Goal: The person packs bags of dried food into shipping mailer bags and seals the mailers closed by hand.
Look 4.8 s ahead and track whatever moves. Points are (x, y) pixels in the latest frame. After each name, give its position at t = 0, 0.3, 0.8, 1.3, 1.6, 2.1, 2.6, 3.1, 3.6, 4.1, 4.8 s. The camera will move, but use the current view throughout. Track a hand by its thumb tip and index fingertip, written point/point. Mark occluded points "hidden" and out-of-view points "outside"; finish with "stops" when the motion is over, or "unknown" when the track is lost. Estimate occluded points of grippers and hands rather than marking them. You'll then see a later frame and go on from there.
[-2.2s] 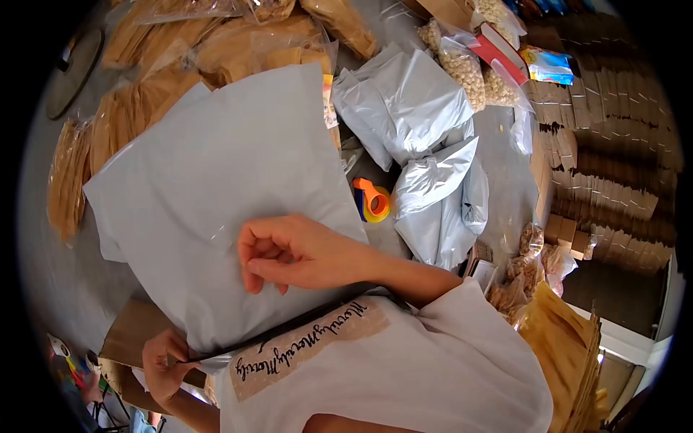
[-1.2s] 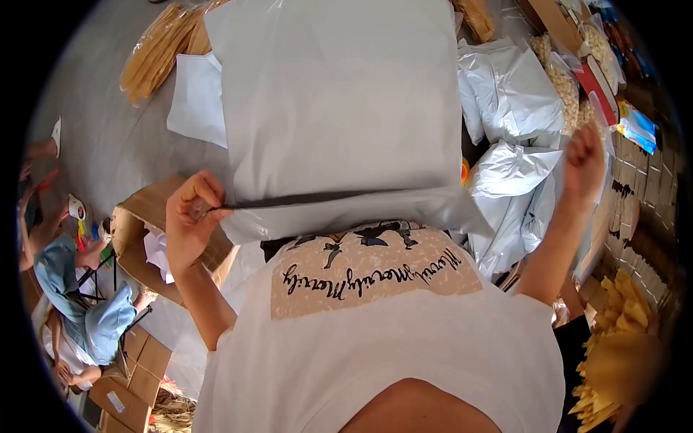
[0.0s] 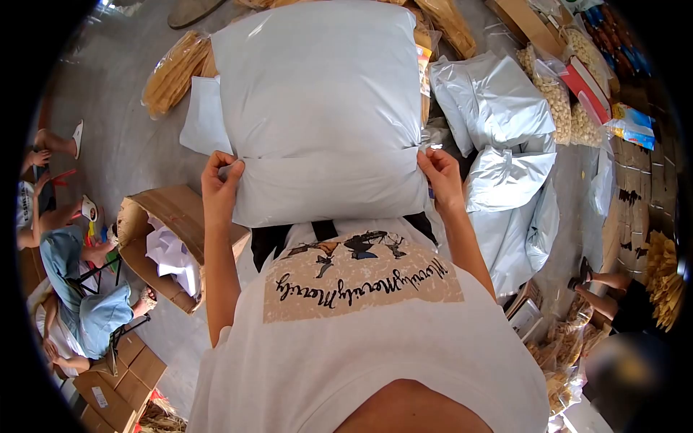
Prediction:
grey plastic mailer bag: (323, 114) (324, 114) (334, 109) (464, 93) (553, 112) (531, 130) stops
grey plastic mailer bag: hidden hidden hidden hidden (313, 52) (272, 87) (277, 80) (271, 69) (278, 73) (199, 12) (275, 5)
labelled clear bag of dried tofu strips: hidden hidden hidden hidden hidden (335, 126) (335, 126) (328, 111) (316, 114) (278, 59) (355, 129)
left hand: (241, 162)/(234, 166) (244, 159)/(239, 150) (275, 162)/(245, 134) (403, 75)/(379, 53) (418, 35)/(401, 21) (313, 123)/(291, 119) (282, 120)/(275, 115) (274, 93)/(275, 92) (261, 86)/(259, 83) (158, 12)/(164, 13) (276, 15)/(272, 14)
right hand: (418, 155)/(422, 163) (406, 158)/(412, 163) (396, 158)/(407, 133) (493, 168)/(479, 152) (571, 186)/(563, 173) (528, 149)/(528, 148) (360, 94)/(368, 86) (351, 102)/(368, 95) (348, 107)/(356, 105) outside (429, 248)/(428, 233)

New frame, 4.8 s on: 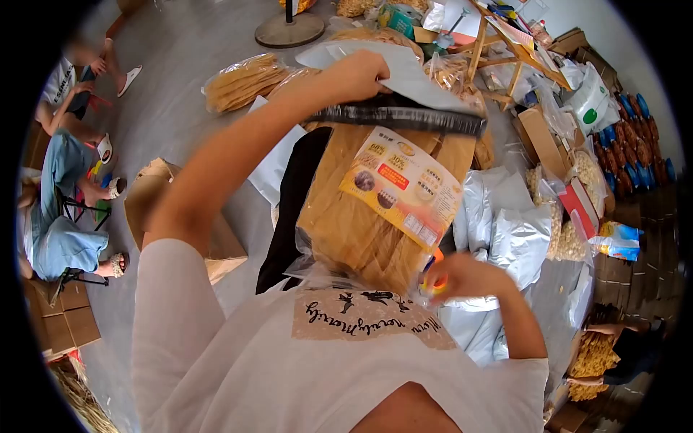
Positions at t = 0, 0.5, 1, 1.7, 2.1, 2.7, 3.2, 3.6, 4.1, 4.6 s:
grey plastic mailer bag: (395, 81) (412, 104) (430, 80) (419, 73) (413, 69) (378, 139) (377, 126) (388, 140) (418, 151) (422, 160)
labelled clear bag of dried tofu strips: (384, 200) (381, 184) (381, 184) (381, 184) (386, 164) (349, 258) (358, 212) (374, 173) (368, 191) (378, 215)
left hand: (382, 86)/(378, 83) (398, 99)/(402, 92) (358, 33)/(359, 29) (334, 84)/(338, 85) (335, 61)/(338, 70) (272, 205)/(275, 190) (285, 147)/(289, 131) (290, 114)/(304, 105) (354, 168)/(362, 158) (298, 192)/(309, 181)
right hand: (433, 298)/(432, 288) (436, 122)/(441, 108) (498, 111)/(502, 102) (458, 126)/(457, 122) (485, 121)/(486, 112) (452, 250)/(444, 224) (452, 199)/(449, 186) (506, 196)/(503, 184) (407, 204)/(394, 179) (440, 238)/(439, 208)

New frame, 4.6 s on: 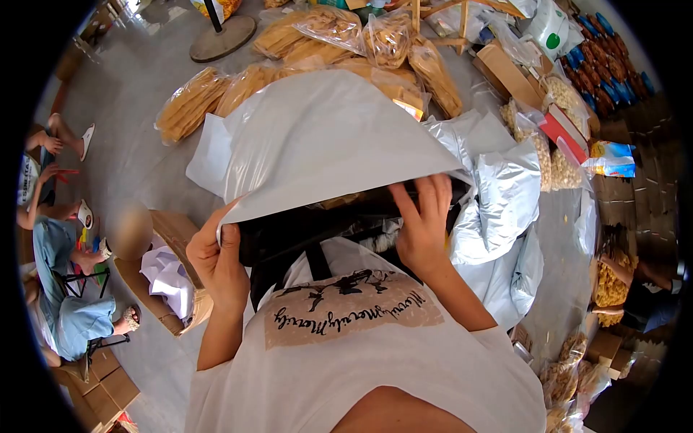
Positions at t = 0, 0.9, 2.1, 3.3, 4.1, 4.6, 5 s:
grey plastic mailer bag: (336, 146) (318, 163) (300, 154) (321, 152) (300, 152) (324, 176) (330, 176)
left hand: (227, 221)/(240, 203) (214, 233)/(223, 217) (367, 212)/(385, 191) (231, 202)/(233, 200) (180, 175)/(190, 187) (258, 232)/(262, 238) (250, 236)/(253, 237)
right hand: (406, 212)/(392, 182) (496, 164)/(503, 134) (406, 230)/(427, 230) (440, 149)/(448, 111) (457, 154)/(445, 153) (433, 219)/(425, 221) (436, 221)/(429, 226)

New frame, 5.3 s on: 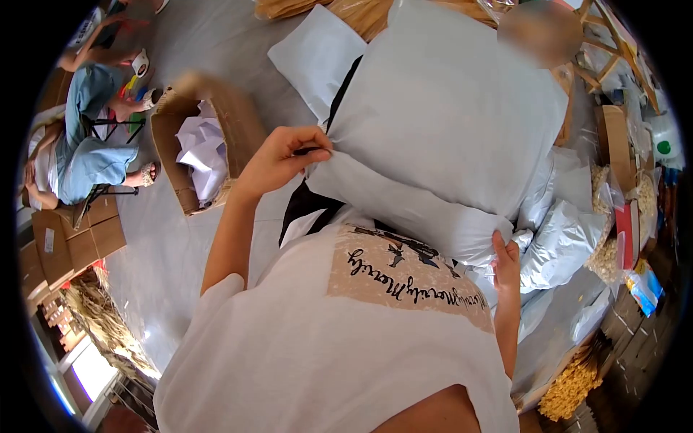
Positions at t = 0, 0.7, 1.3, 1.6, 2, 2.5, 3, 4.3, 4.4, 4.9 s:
grey plastic mailer bag: (444, 135) (448, 133) (437, 128) (435, 121) (444, 148) (463, 159) (456, 144) (461, 119) (444, 116) (440, 110)
left hand: (332, 152)/(329, 155) (317, 151)/(317, 147) (308, 158)/(308, 154) (294, 174)/(292, 165) (296, 196)/(279, 183) (301, 160)/(285, 157) (318, 119)/(307, 124) (344, 116)/(346, 112) (345, 117)/(347, 110) (381, 137)/(357, 97)
right hand: (498, 235)/(489, 239) (360, 138)/(354, 135) (333, 153)/(335, 151) (365, 140)/(376, 145) (627, 342)/(626, 338) (470, 277)/(480, 271) (493, 232)/(495, 239) (499, 219)/(508, 216) (501, 217)/(509, 217) (474, 200)/(477, 214)

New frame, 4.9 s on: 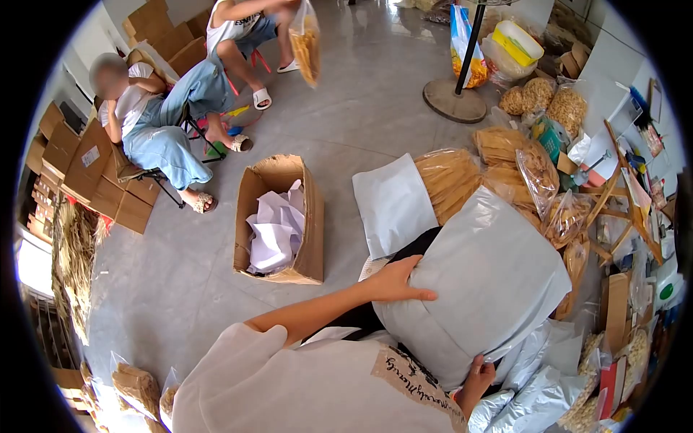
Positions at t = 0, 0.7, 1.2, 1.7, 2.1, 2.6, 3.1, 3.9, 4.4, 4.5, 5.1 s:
grey plastic mailer bag: (476, 287) (484, 302) (513, 327) (585, 386) (558, 401) (557, 394) stops
left hand: (432, 294)/(422, 259) (459, 285)/(463, 283) (486, 280)/(491, 290) (521, 289)/(523, 299) (487, 279)/(489, 281) (484, 313)/(497, 298) (464, 317)/(467, 323) (257, 193)/(258, 192) (461, 229)/(464, 220) (458, 244)/(454, 231) (419, 252)/(403, 236)
right hand: (475, 355)/(473, 366) (493, 356)/(479, 349) (515, 369)/(496, 354) (567, 429)/(571, 413) (531, 424)/(524, 421) (474, 411)/(462, 416) (503, 287)/(476, 292) (428, 298)/(425, 285) (555, 301)/(557, 293) (569, 314)/(570, 308) (491, 347)/(488, 351)

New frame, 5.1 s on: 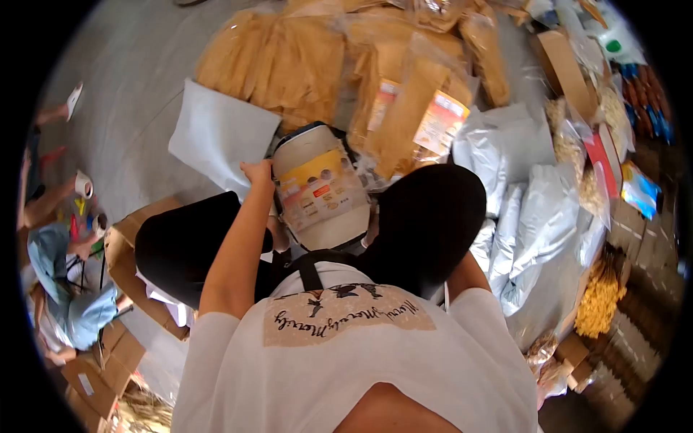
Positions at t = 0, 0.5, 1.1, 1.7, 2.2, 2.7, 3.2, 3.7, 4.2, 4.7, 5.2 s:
labelled clear bag of dried tofu strips: (424, 114) (424, 99) (376, 80) (377, 89) (379, 76) (375, 83) (362, 71) (361, 61) (373, 78) (199, 200) (316, 256)
grey plastic mailer bag: (220, 135) (218, 133) (207, 131) (223, 131) (224, 135) (225, 137) (217, 147) (217, 142) (203, 172) (150, 166) (204, 142)
grey plastic mailer bag: (220, 135) (217, 133) (207, 131) (223, 131) (225, 135) hidden hidden hidden (240, 123) stops
left hand: (274, 159)/(247, 158) (267, 175)/(228, 162) (250, 122)/(250, 101) (201, 118)/(215, 111) (215, 117)/(221, 111) (188, 180)/(183, 175) (227, 129)/(229, 137) (224, 117)/(228, 125) (157, 161)/(162, 156) (46, 156)/(52, 150) unknown
right hand: (435, 191)/(436, 195) (479, 142)/(476, 144) (490, 111)/(483, 108) (483, 110)/(474, 108) (474, 111)/(465, 113) (468, 113)/(461, 113) (471, 106)/(462, 104) (471, 98)/(462, 100) (484, 90)/(472, 87) outside (404, 352)/(404, 341)

